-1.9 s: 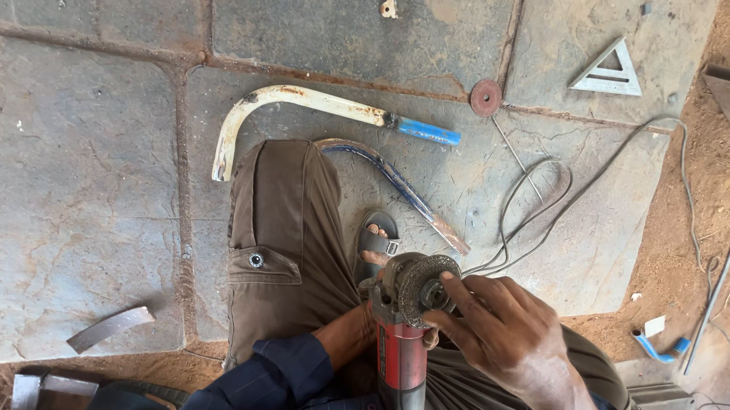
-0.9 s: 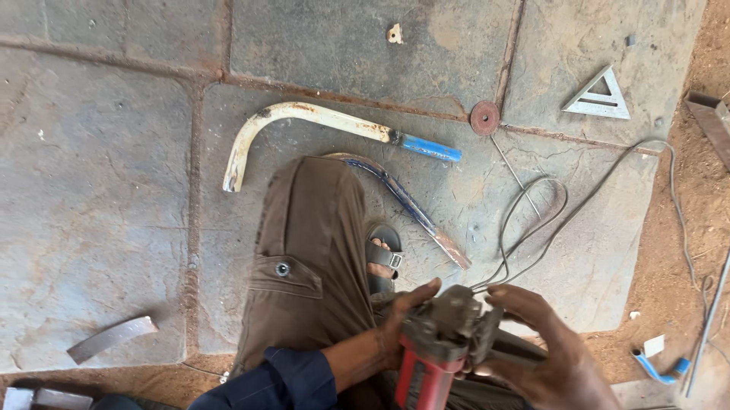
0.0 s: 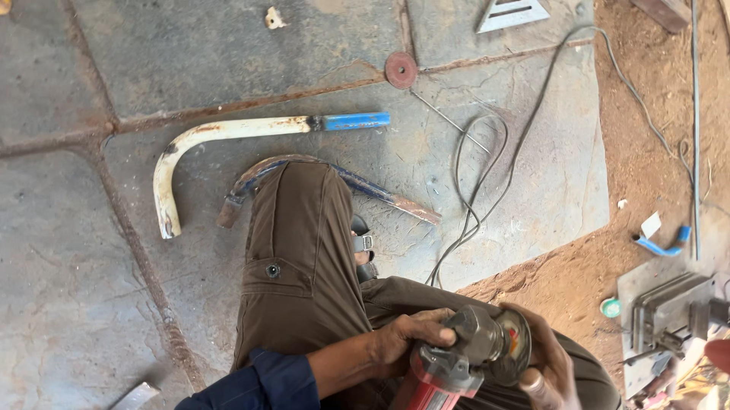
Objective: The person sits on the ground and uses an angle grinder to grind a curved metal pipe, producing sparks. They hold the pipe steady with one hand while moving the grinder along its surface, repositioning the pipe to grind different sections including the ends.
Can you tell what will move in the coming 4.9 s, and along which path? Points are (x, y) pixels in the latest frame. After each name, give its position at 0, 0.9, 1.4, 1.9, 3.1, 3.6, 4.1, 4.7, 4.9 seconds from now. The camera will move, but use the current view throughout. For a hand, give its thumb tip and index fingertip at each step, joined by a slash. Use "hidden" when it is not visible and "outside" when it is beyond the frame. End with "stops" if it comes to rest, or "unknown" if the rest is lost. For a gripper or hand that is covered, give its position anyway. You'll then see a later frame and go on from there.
red and grey angle grinder: (447, 369) outside outside hidden (470, 280) (451, 259) (438, 251) (440, 248) (441, 245)
dark blue curved metal pipe: (340, 173) (340, 173) (340, 173) (340, 173) (340, 173) (306, 177) (306, 194) (309, 189) (301, 199)
left hand: (446, 330)/(471, 331) (505, 390)/(520, 377) outside (579, 359)/(629, 305) (387, 188)/(384, 179) (307, 181)/(284, 170) (311, 192)/(278, 204) (307, 189)/(274, 193) (310, 195)/(277, 207)
right hand: (515, 381)/(513, 302) outside/(600, 373) outside/(676, 383) unknown

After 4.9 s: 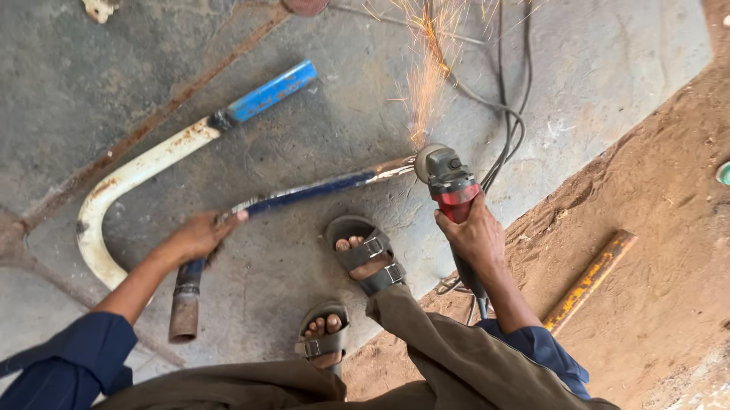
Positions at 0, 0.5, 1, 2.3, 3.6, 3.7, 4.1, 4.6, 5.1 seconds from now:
red and grey angle grinder: (455, 198) (455, 196) (453, 197) (474, 192) (467, 195) (455, 200) (478, 197) (455, 204) (455, 200)
left hand: (255, 210)/(230, 235) (257, 217)/(237, 238) (258, 219)/(243, 244) (251, 210)/(230, 238) (249, 213)/(226, 232) (249, 213)/(225, 235) (247, 220)/(222, 235) (243, 224)/(223, 242) (244, 223)/(223, 248)
right hand: (434, 215)/(478, 187) (434, 215)/(471, 184) (433, 214)/(474, 181) (444, 203)/(496, 173) (441, 209)/(485, 182) (435, 213)/(479, 181) (457, 209)/(501, 188) (442, 221)/(480, 182) (439, 219)/(476, 185)

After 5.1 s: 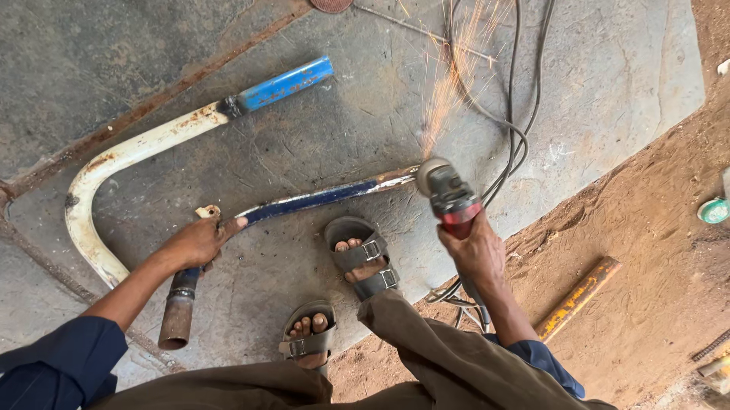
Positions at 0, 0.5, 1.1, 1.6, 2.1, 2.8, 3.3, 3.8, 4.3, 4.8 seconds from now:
dark blue curved metal pipe: (267, 211) (267, 201) (269, 199) (271, 194) (267, 191) (269, 176) (266, 175) (270, 188) (264, 194) (263, 191)
left hand: (249, 217)/(223, 240) (244, 212)/(217, 214) (245, 216)/(215, 212) (244, 214)/(215, 211) (243, 211)/(213, 206) (236, 200)/(201, 182) (232, 201)/(199, 181) (237, 217)/(207, 212) stops
right hand: (442, 231)/(480, 201) (437, 230)/(473, 211) (439, 224)/(483, 199) (435, 222)/(479, 198) (435, 219)/(481, 194) (439, 217)/(481, 197) (435, 223)/(478, 206) (436, 221)/(479, 201) (432, 224)/(475, 199) (434, 216)/(477, 196)

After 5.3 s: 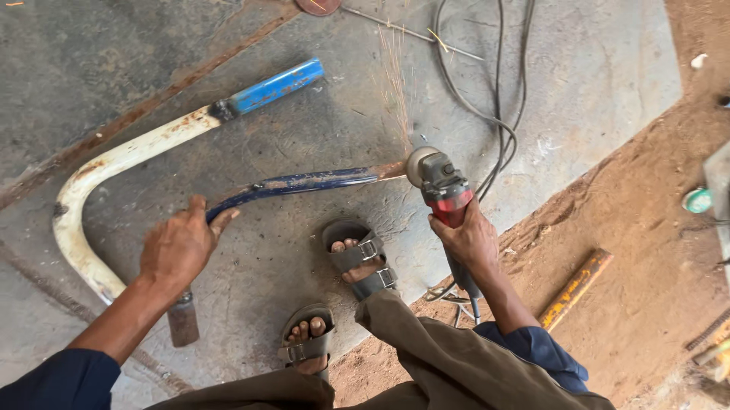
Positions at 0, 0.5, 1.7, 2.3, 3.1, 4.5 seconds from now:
red and grey angle grinder: (452, 204) (442, 208) (455, 197) (474, 191) stops
dark blue curved metal pipe: (260, 188) (268, 218) (267, 232) (269, 224) (270, 225) (264, 233)
left hand: (235, 216)/(200, 213) (249, 232)/(221, 243) (249, 238)/(242, 256) (249, 233)/(239, 249) (246, 237)/(231, 250) (239, 247)/(225, 265)
right hand: (428, 214)/(468, 187) (422, 221)/(462, 189) (437, 218)/(469, 192) (446, 205)/(490, 183) (445, 203)/(490, 178) (441, 206)/(485, 164)

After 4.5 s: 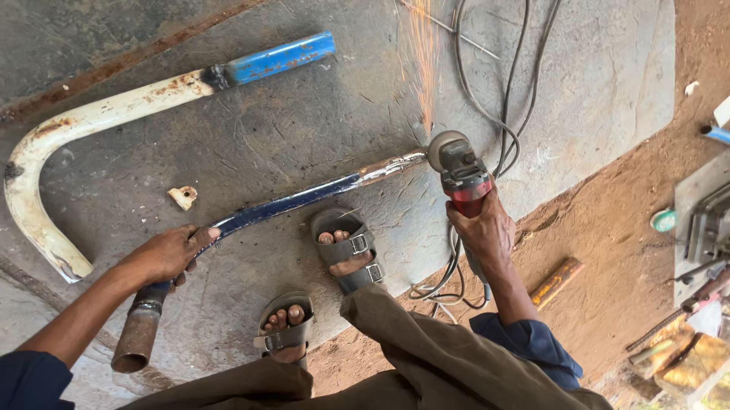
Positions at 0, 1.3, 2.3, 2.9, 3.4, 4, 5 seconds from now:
red and grey angle grinder: (470, 194) (464, 196) (469, 200) (472, 194) (442, 208) (453, 195) (423, 198)
dark blue curved metal pipe: (251, 214) (242, 209) (242, 198) (244, 199) (240, 195) (237, 181) (229, 203)
left hand: (224, 228)/(206, 244) (213, 224)/(192, 227) (206, 223)/(183, 219) (209, 221)/(188, 216) (208, 218)/(187, 208) (204, 208)/(182, 201) (207, 211)/(213, 197)
right hand: (441, 205)/(489, 167) (436, 205)/(480, 185) (438, 208)/(486, 185) (441, 204)/(487, 190) (418, 221)/(463, 191) (426, 212)/(469, 194) (401, 220)/(442, 185)

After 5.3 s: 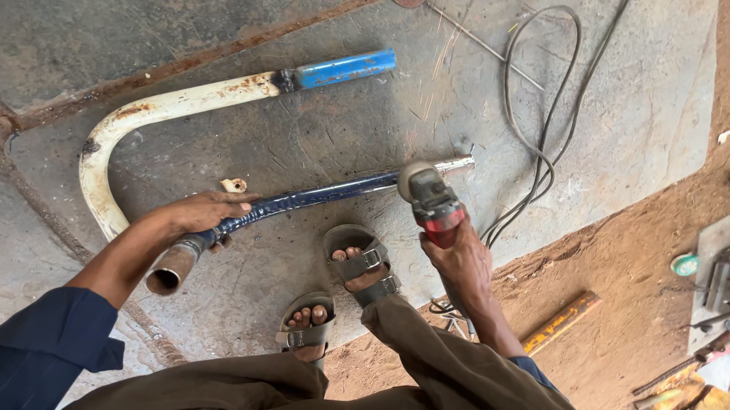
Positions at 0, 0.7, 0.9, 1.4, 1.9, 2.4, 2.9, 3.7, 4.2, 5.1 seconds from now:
red and grey angle grinder: (443, 221) (479, 204) (473, 205) (500, 214) (474, 244) (466, 248) (474, 241) (469, 238) (476, 229) (472, 224)
dark blue curved metal pipe: (276, 205) (287, 206) (286, 209) (288, 234) (293, 250) (288, 251) (287, 251) stops
left hand: (258, 207)/(266, 196) (216, 179)/(206, 171) (208, 168)/(197, 174) (209, 191)/(208, 200) (203, 200)/(205, 206) (202, 201)/(202, 203) (201, 203)/(202, 208) (200, 211)/(196, 217) (200, 218)/(196, 227) (201, 223)/(194, 232)
right hand: (426, 238)/(464, 205) (458, 217)/(500, 197) (454, 220)/(494, 190) (473, 226)/(513, 219) (451, 255)/(501, 230) (447, 258)/(493, 233) (453, 253)/(499, 227) (452, 252)/(496, 220) (457, 247)/(502, 211) (454, 245)/(498, 211)

